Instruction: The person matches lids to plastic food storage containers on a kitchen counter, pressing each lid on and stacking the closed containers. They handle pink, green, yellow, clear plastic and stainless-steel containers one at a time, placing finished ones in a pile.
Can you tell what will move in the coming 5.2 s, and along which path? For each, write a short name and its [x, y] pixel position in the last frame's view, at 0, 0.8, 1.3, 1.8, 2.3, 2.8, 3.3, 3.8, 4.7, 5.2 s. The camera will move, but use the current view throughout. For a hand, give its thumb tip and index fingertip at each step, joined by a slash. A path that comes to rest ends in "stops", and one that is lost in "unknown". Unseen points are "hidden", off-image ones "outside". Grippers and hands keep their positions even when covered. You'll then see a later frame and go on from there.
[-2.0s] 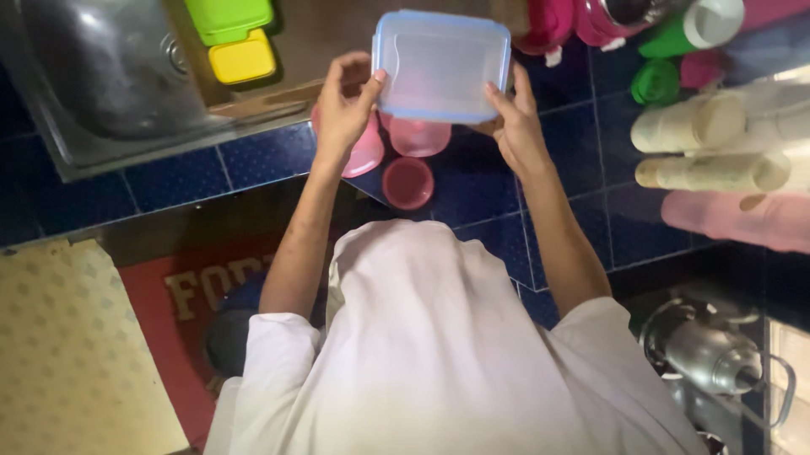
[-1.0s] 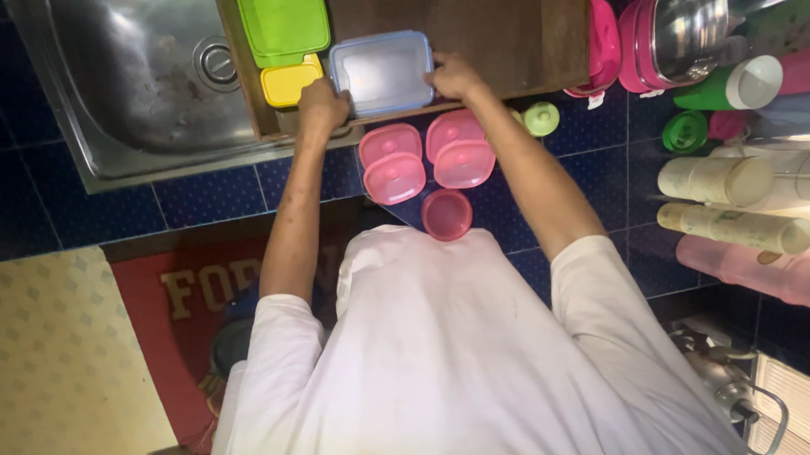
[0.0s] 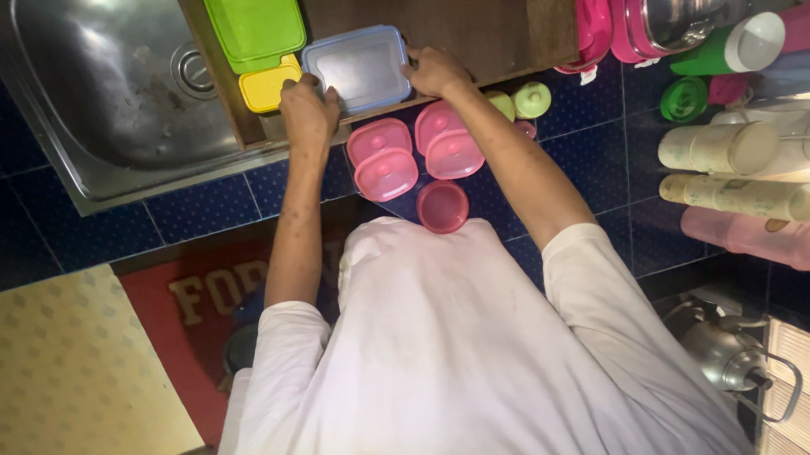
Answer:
clear container with blue-rimmed lid: [357, 70] [409, 69] stops
pink steel-lined rounded container: [682, 19] hidden hidden [684, 48] [698, 49] [724, 113] [675, 240] [625, 256] [660, 256] [660, 256]
pink steel-lined container with white latches: [633, 35] [633, 35] [633, 35] [633, 35] [633, 35] hidden hidden hidden [638, 62] [634, 67]
left hand: [331, 88]/[315, 81] [601, 104]/[605, 95] [620, 117]/[643, 87] [655, 2]/outside [645, 12]/outside [654, 73]/[659, 50] [603, 195]/[605, 184] [572, 214]/[572, 205] [649, 31]/[634, 19] unknown
right hand: [403, 67]/[405, 46] [652, 63]/[648, 61] [631, 98]/[636, 91] [689, 68]/[693, 73] [690, 83]/[680, 77] [719, 136]/[715, 122] [680, 251]/[680, 229] [623, 257]/[618, 247] [680, 98]/[682, 97] [675, 91]/[678, 86]

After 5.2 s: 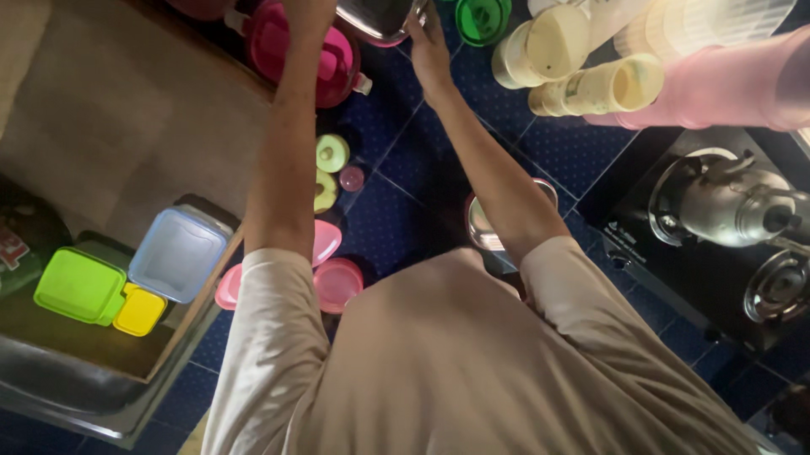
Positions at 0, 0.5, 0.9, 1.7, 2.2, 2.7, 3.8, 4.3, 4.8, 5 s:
pink steel-lined container with white latches: [378, 15] [380, 44] [366, 172] [380, 231] [378, 236] [373, 440] [401, 365] [389, 309] [384, 314] [390, 302]
right hand: [413, 14]/outside [428, 34]/[435, 19] [432, 154]/[436, 122] [416, 214]/[434, 183] [419, 212]/[424, 189] [494, 298]/[507, 269] [502, 257]/[511, 243] [446, 246]/[463, 236] [468, 260]/[474, 234] [436, 297]/[446, 283]

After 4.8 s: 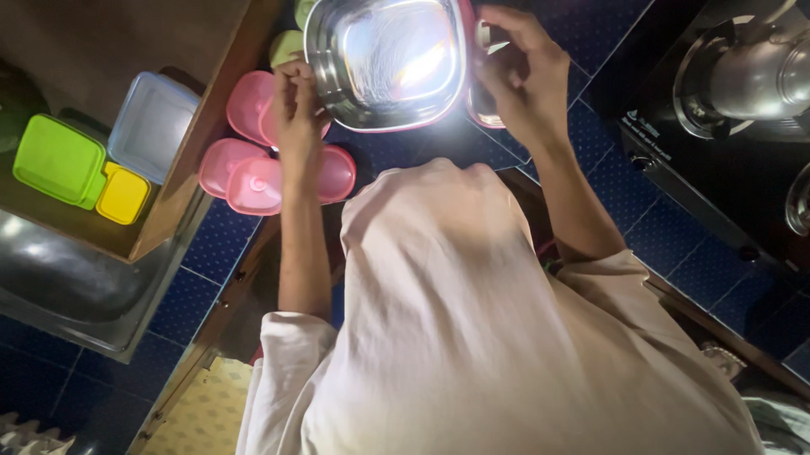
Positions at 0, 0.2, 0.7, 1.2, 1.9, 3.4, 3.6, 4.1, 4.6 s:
pink steel-lined rounded container: [491, 86] [491, 86] [491, 86] [491, 86] hidden hidden hidden [496, 30] [381, 119]
pink steel-lined container with white latches: [389, 61] [395, 68] [392, 90] [395, 80] [489, 79] [522, 94] [519, 92] [482, 82] [382, 236]
left hand: [305, 73]/[312, 75] [349, 83]/[356, 89] [391, 100]/[394, 83] [343, 86]/[346, 84] [422, 81]/[416, 70] [464, 85]/[453, 81] [476, 95]/[459, 84] [434, 104]/[421, 41] [290, 163]/[248, 52]
right hand: [477, 53]/[485, 15] [442, 74]/[454, 39] [414, 107]/[434, 73] [439, 109]/[445, 61] [568, 72]/[560, 65] [604, 90]/[590, 78] [588, 79]/[563, 74] [549, 82]/[546, 44] [477, 247]/[580, 136]

